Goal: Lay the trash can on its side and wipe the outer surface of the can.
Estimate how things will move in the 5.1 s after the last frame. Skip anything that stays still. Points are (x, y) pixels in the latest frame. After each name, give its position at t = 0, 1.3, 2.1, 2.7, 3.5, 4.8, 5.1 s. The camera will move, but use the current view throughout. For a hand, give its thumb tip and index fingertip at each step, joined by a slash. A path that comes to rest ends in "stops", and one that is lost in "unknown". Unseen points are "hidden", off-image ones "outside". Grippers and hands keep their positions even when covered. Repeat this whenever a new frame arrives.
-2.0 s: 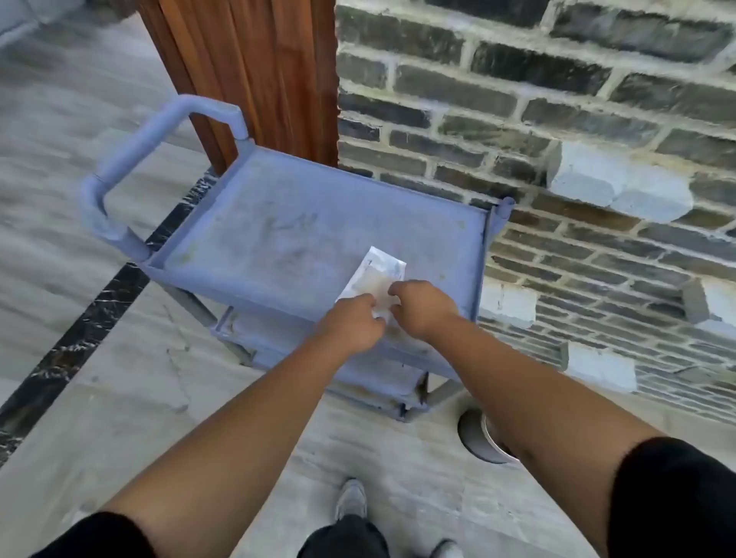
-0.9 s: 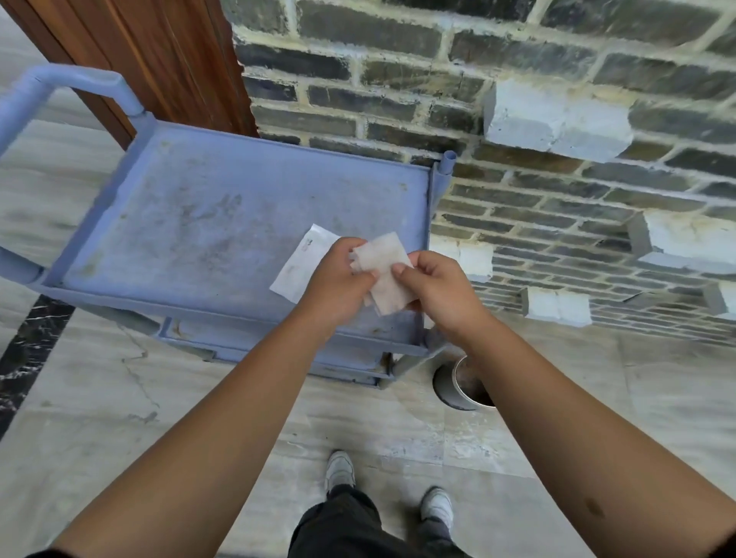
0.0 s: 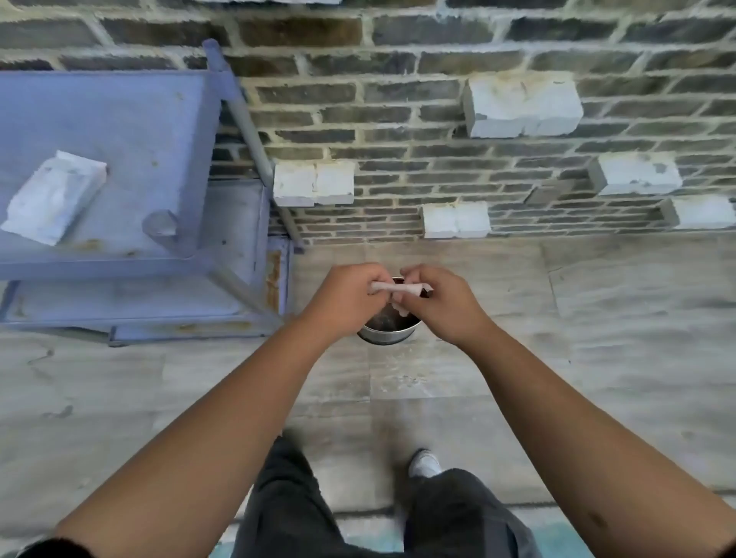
white folded tissue: (400, 288) (423, 292) (384, 308) (368, 327) (354, 309) (381, 354) (378, 358)
black trash can with silver rim: (389, 320) (381, 302) (363, 330) (367, 329) (368, 327) (364, 319) (365, 317)
left hand: (385, 295)/(392, 295) (374, 314)/(368, 313) (341, 328)/(335, 320) (352, 330)/(349, 312) (343, 315)/(345, 305) (365, 318)/(359, 301) (365, 316)/(360, 300)
right hand: (397, 299)/(403, 295) (425, 297)/(429, 287) (386, 311)/(384, 306) (377, 337)/(366, 324) (360, 318)/(355, 311) (392, 367)/(382, 359) (383, 354)/(377, 354)

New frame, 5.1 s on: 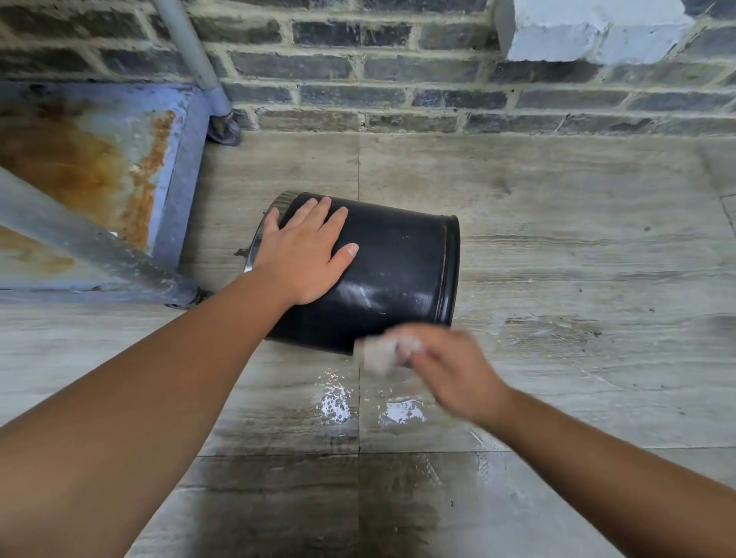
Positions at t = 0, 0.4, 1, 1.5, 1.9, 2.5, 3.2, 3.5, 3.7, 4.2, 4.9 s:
white folded tissue: (383, 353) (387, 259) (399, 276) (411, 292) (424, 259) (371, 230) (329, 256) (346, 318) (367, 353) (461, 211) (388, 284)
black trash can with silver rim: (357, 274) (356, 281) (356, 277) (349, 297) (353, 293) (313, 304) (315, 283) (316, 273) (317, 270) (317, 265) (329, 269)
left hand: (351, 241)/(340, 205) (352, 240)/(342, 204) (350, 245)/(340, 207) (275, 302)/(230, 251) (282, 311)/(263, 327) (241, 230)/(210, 199) (299, 239)/(291, 208) (295, 218)/(289, 198) (296, 214)/(288, 193) (327, 224)/(308, 183) (343, 236)/(325, 189)
right hand: (400, 342)/(379, 344) (409, 291)/(384, 260) (382, 397)/(360, 384) (406, 289)/(409, 276) (412, 258)/(433, 231) (376, 236)/(358, 219) (351, 267)/(334, 225) (374, 306)/(342, 282) (391, 340)/(356, 323) (462, 203)/(463, 185) (422, 286)/(394, 262)

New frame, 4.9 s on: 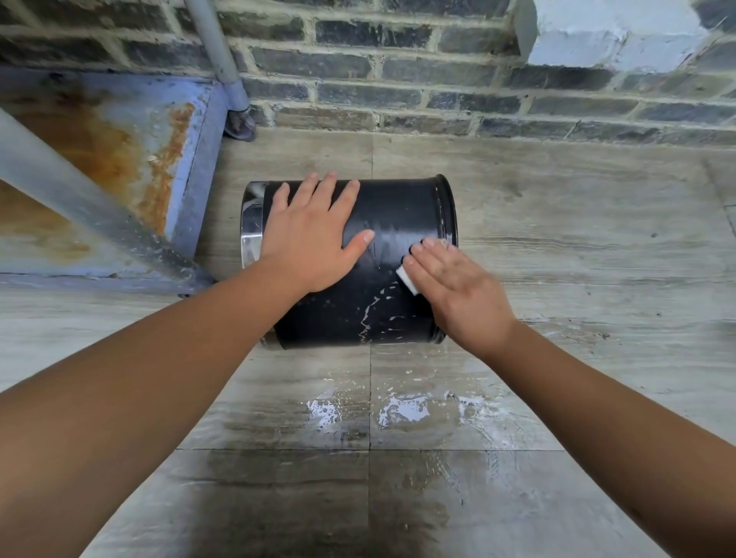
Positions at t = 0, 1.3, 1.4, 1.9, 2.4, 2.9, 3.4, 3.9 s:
white folded tissue: (407, 278) (368, 301) (369, 324) (385, 275) (360, 305) (384, 306) (431, 221) (431, 319)
left hand: (366, 229)/(348, 183) (360, 222)/(348, 186) (359, 222)/(348, 189) (337, 246)/(327, 205) (330, 222)/(328, 187) (331, 237)/(327, 199) (332, 241)/(330, 202) (334, 231)/(332, 194)
right hand: (441, 282)/(415, 257) (387, 300)/(370, 285) (385, 318)/(367, 306) (393, 276)/(376, 267) (373, 317)/(346, 309) (401, 310)/(379, 293) (446, 233)/(428, 214) (439, 324)/(432, 313)

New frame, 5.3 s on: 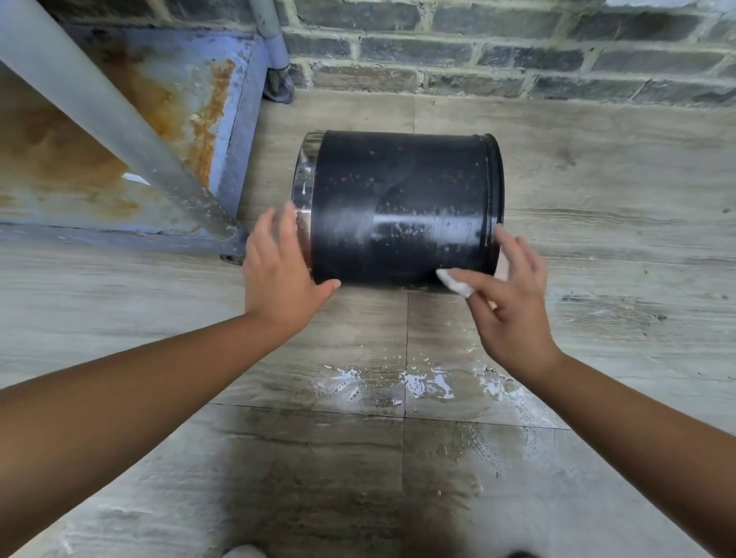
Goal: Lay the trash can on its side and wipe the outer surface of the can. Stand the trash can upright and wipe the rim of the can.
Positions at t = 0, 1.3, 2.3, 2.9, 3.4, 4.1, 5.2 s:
white folded tissue: (454, 283) (506, 115) (433, 279) (463, 165) (428, 312) (425, 160) (533, 187)
black trash can with silver rim: (398, 209) (417, 235) (415, 221) (408, 209) (409, 205) (417, 226) (394, 176)
left hand: (339, 283)/(288, 208) (406, 219)/(397, 168) (399, 178)/(397, 141) (398, 150)/(392, 122) (399, 147)/(391, 120) (329, 237)/(283, 209) (416, 202)/(406, 199)
right hand: (466, 282)/(451, 275) (511, 122)/(497, 118) (462, 278)/(441, 267) (466, 166)/(467, 168) (457, 310)/(433, 303) (428, 161)/(435, 161) (534, 177)/(525, 163)

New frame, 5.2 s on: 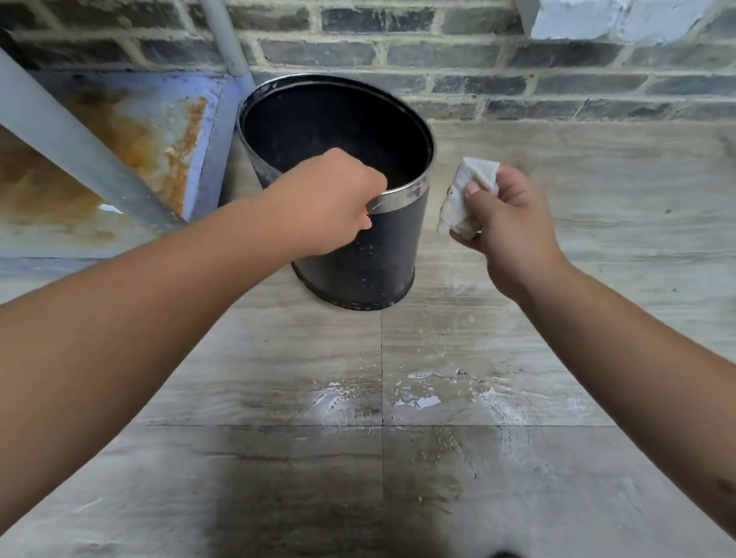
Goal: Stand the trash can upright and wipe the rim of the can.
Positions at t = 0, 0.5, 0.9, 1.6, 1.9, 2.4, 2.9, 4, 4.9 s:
white folded tissue: (467, 196) (491, 186) (491, 179) (408, 204) (466, 189) (457, 188) (436, 197) (436, 199) (471, 197)
black trash can with silver rim: (343, 192) (380, 180) (382, 184) (398, 171) (396, 172) (394, 180) (391, 182) (382, 167) (404, 174)
left hand: (367, 215)/(354, 212) (467, 197)/(457, 178) (322, 220)/(326, 185) (380, 196)/(376, 187) (314, 182)/(317, 176) (374, 215)/(360, 222) (331, 215)/(341, 195) (355, 209)/(338, 172) (366, 222)/(363, 161)
right hand: (468, 187)/(457, 176) (483, 200)/(477, 178) (480, 188)/(487, 177) (405, 207)/(402, 208) (465, 164)/(459, 191) (450, 186)/(451, 198) (430, 183)/(440, 208) (434, 194)/(438, 211) (472, 189)/(470, 205)

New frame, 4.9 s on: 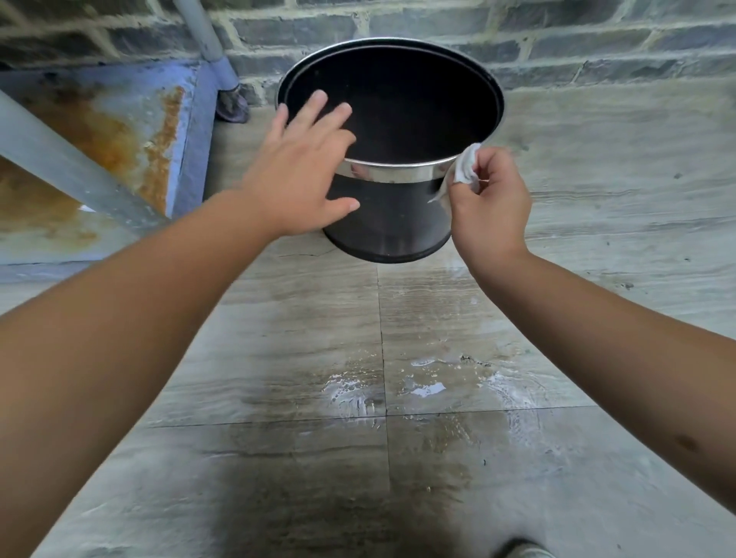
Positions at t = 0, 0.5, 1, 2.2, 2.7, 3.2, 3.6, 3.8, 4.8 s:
white folded tissue: (463, 169) (479, 174) (488, 156) (453, 147) (431, 164) (408, 182) (446, 196) (474, 182) (434, 241)
black trash can with silver rim: (390, 150) (417, 151) (419, 149) (379, 141) (371, 139) (368, 138) (393, 144) (413, 146) (386, 160)
left hand: (353, 205)/(346, 139) (456, 219)/(439, 156) (365, 218)/(350, 162) (353, 211)/(389, 150) (359, 200)/(388, 129) (327, 155)/(335, 142) (411, 172)/(396, 168) (439, 161)/(434, 166) (379, 170)/(381, 183)
right hand: (464, 160)/(462, 177) (466, 178)/(471, 181) (483, 169)/(480, 165) (446, 150)/(449, 156) (365, 198)/(356, 196) (414, 199)/(411, 183) (446, 188)/(454, 193) (460, 186)/(477, 195) (440, 236)/(444, 232)

